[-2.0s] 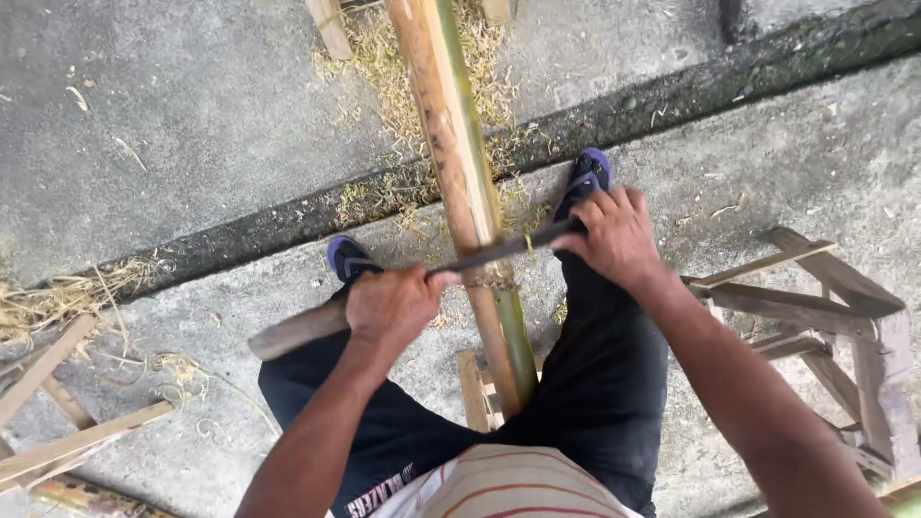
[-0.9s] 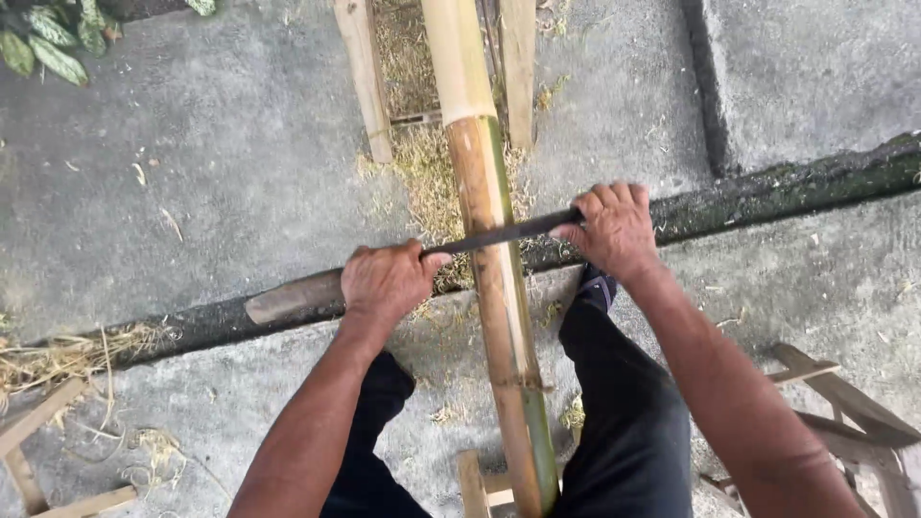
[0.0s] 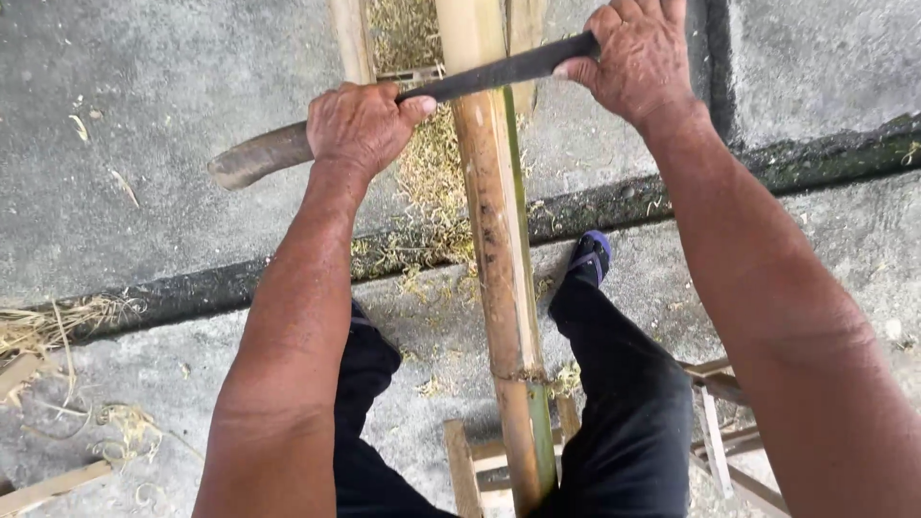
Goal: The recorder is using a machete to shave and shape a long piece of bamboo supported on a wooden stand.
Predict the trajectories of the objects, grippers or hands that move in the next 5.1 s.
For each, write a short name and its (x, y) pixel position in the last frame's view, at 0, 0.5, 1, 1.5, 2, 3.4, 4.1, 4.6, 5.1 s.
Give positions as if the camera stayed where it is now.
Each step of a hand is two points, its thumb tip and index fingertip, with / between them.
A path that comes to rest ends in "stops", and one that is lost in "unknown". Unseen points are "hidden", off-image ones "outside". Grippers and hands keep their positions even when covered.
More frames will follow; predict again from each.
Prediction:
machete with dark blade and wooden handle: (443, 89) (449, 170) (425, 343) (438, 311) (409, 71) (449, 298) (445, 282) (422, 200) (449, 284)
left hand: (435, 101)/(399, 116) (438, 184)/(397, 208) (422, 358)/(388, 353) (431, 323)/(399, 332) (416, 92)/(369, 120) (447, 308)/(408, 327) (445, 297)/(405, 320) (425, 216)/(384, 232) (439, 311)/(402, 327)
right hand: (558, 75)/(604, 38) (555, 156)/(595, 126) (533, 338)/(560, 307) (548, 309)/(577, 271) (537, 80)/(579, 41) (555, 277)/(588, 247) (546, 263)/(579, 232) (525, 184)/(563, 156) (542, 284)/(570, 250)

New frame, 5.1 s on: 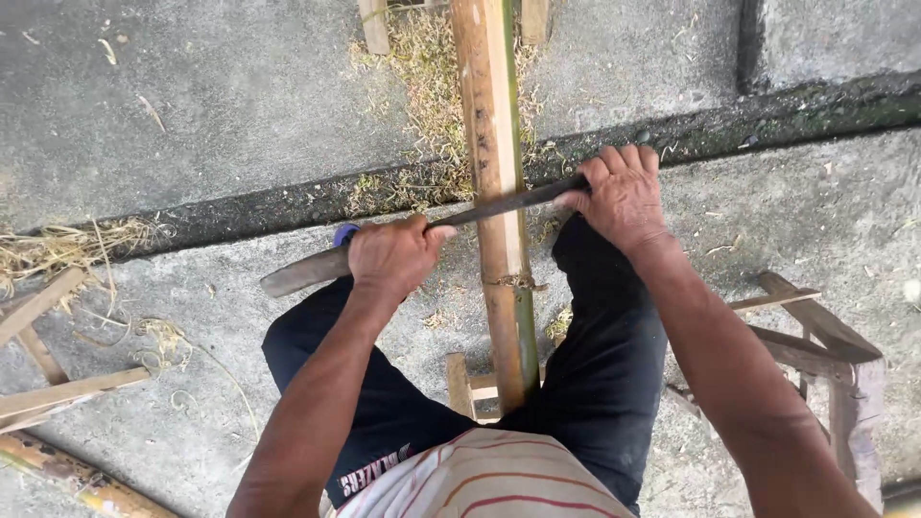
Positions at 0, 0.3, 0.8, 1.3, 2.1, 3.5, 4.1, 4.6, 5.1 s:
machete with dark blade and wooden handle: (460, 217) (454, 236) (448, 207) (456, 218) (435, 68) (449, 81) (440, 77) (433, 27) (425, 56)
left hand: (451, 241)/(416, 261) (450, 249)/(416, 268) (452, 217)/(417, 235) (458, 233)/(422, 246) (408, 91)/(377, 93) (373, 79)/(339, 95) (362, 77)/(334, 88) (372, 34)/(347, 52) (383, 42)/(359, 55)
right hand: (553, 216)/(582, 183) (554, 236)/(580, 201) (549, 194)/(579, 168) (557, 207)/(587, 174) (549, 37)/(589, 13) (602, 13)/(593, 2) (602, 27)/(590, 12) (593, 34)/(579, 18) (578, 37)/(570, 26)

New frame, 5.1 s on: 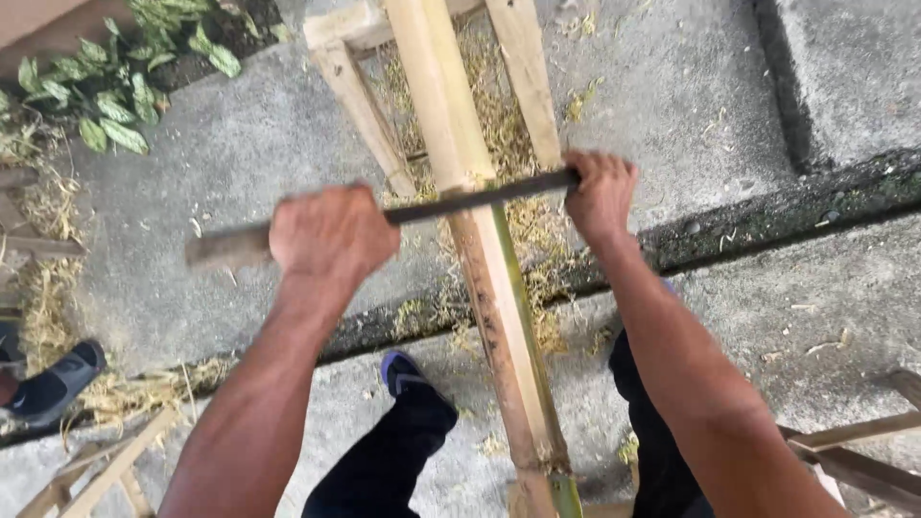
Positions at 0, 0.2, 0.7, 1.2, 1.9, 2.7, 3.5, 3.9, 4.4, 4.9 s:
machete with dark blade and wooden handle: (424, 210) (424, 234) (435, 208) (438, 204) (433, 192) (442, 238) (444, 203) (480, 328) (501, 401) (487, 352)
left hand: (374, 219)/(357, 229) (376, 236)/(355, 246) (370, 220)/(355, 223) (365, 242)/(354, 236) (375, 202)/(359, 214) (369, 244)/(352, 245) (381, 244)/(372, 238) (423, 348)/(418, 349) (468, 431)/(457, 417) (467, 384)/(441, 378)
right hand: (575, 170)/(567, 161) (578, 179)/(569, 167) (584, 152)/(571, 135) (580, 153)/(572, 142) (589, 152)/(576, 131) (586, 163)/(572, 146) (557, 158)/(564, 131) (601, 273)/(601, 264) (618, 356)/(617, 345) (572, 321)/(582, 285)

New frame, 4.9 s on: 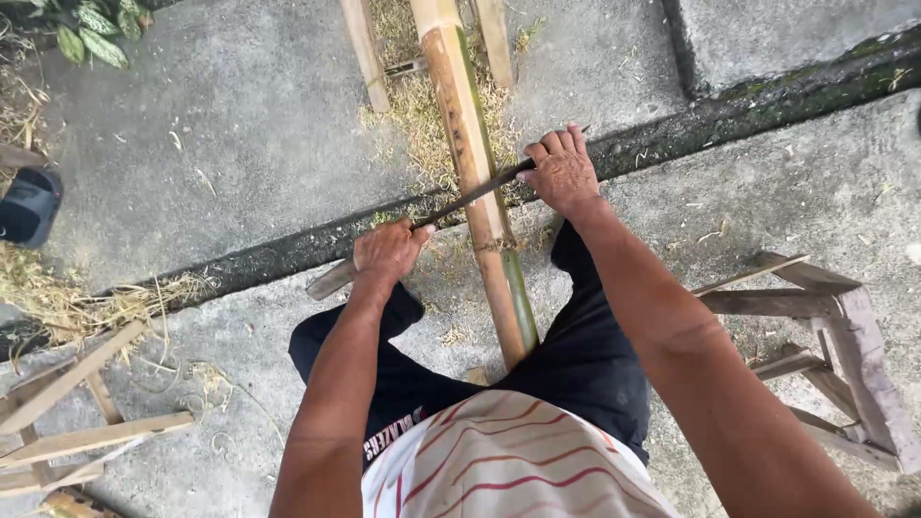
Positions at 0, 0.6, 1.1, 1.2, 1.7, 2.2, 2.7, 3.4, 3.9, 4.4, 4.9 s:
machete with dark blade and wooden handle: (449, 209) (440, 222) (435, 240) (436, 246) (443, 226) (448, 247) (442, 230) (429, 234) (428, 238) (433, 256) (441, 260)
left hand: (433, 228)/(409, 237) (430, 235)/(406, 254) (431, 237)/(403, 259) (435, 243)/(408, 257) (436, 226)/(412, 241) (431, 245)/(411, 260) (428, 243)/(404, 258) (410, 246)/(385, 265) (409, 250)/(382, 264) (411, 259)/(389, 273) (421, 270)/(408, 285)
right hand: (519, 182)/(527, 151) (515, 193)/(524, 165) (515, 208)/(523, 182) (517, 217)/(525, 193) (522, 214)/(527, 185) (525, 210)/(528, 186) (518, 211)/(525, 193) (506, 203)/(516, 183) (507, 210)/(518, 191) (514, 210)/(519, 188) (521, 226)/(528, 208)

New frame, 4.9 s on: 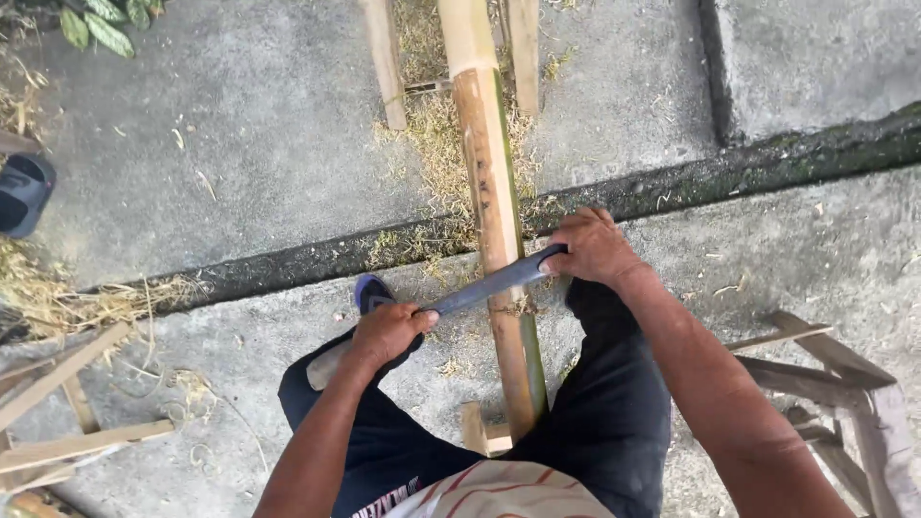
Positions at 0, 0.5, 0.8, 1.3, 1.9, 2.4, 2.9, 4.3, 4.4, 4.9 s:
machete with dark blade and wooden handle: (458, 301) (446, 303) (439, 307) (445, 297) (449, 296) (437, 306) (442, 272) (410, 86) stops
left hand: (437, 313)/(420, 322) (427, 306)/(415, 315) (428, 313)/(421, 317) (438, 304)/(426, 315) (447, 307)/(426, 318) (439, 310)/(418, 320) (434, 276)/(418, 294) (394, 98)/(377, 119) stops
right hand: (546, 270)/(553, 248) (533, 276)/(548, 251) (534, 277)/(548, 249) (530, 273)/(536, 238) (535, 283)/(543, 241) (522, 284)/(533, 240) (518, 259)/(549, 227) (495, 64)/(522, 26) stops

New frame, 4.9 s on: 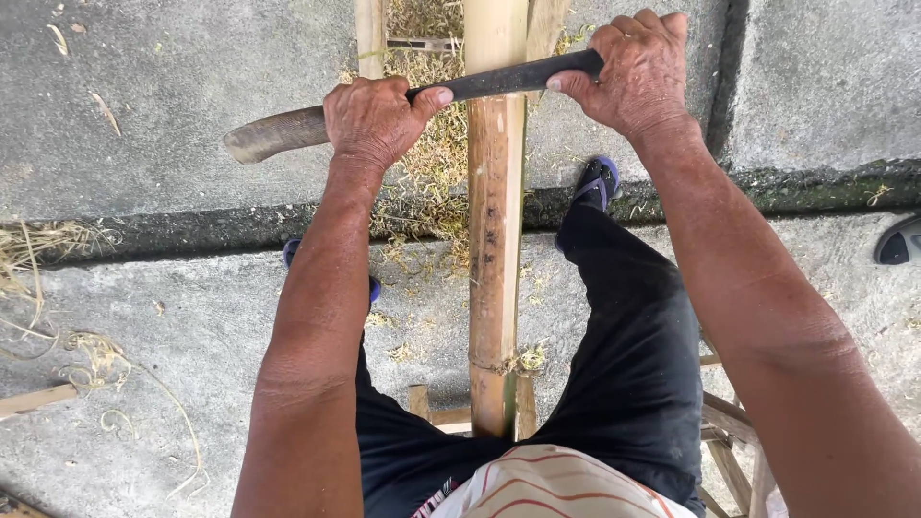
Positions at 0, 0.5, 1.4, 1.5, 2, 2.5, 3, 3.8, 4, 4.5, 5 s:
machete with dark blade and wooden handle: (456, 89) (460, 103) (438, 243) (435, 272) (437, 299) (457, 71) (448, 157) (445, 304) (450, 185) (444, 127) (455, 315)
left hand: (449, 99)/(406, 116) (448, 116)/(408, 137) (435, 252)/(399, 260) (435, 278)/(398, 285) (440, 305)/(402, 304) (456, 78)/(409, 98) (450, 164)/(402, 183) (451, 306)/(409, 312) (445, 195)/(400, 219) (441, 136)/(394, 157) (455, 319)/(412, 322)
right hand: (562, 94)/(605, 61) (559, 101)/(602, 74) (522, 246)/(564, 230) (518, 277)/(557, 257) (527, 305)/(562, 282) (562, 81)/(598, 59) (541, 157)/(584, 142) (534, 309)/(568, 290) (537, 190)/(576, 178) (541, 128)/(575, 116) (539, 313)/(569, 294)

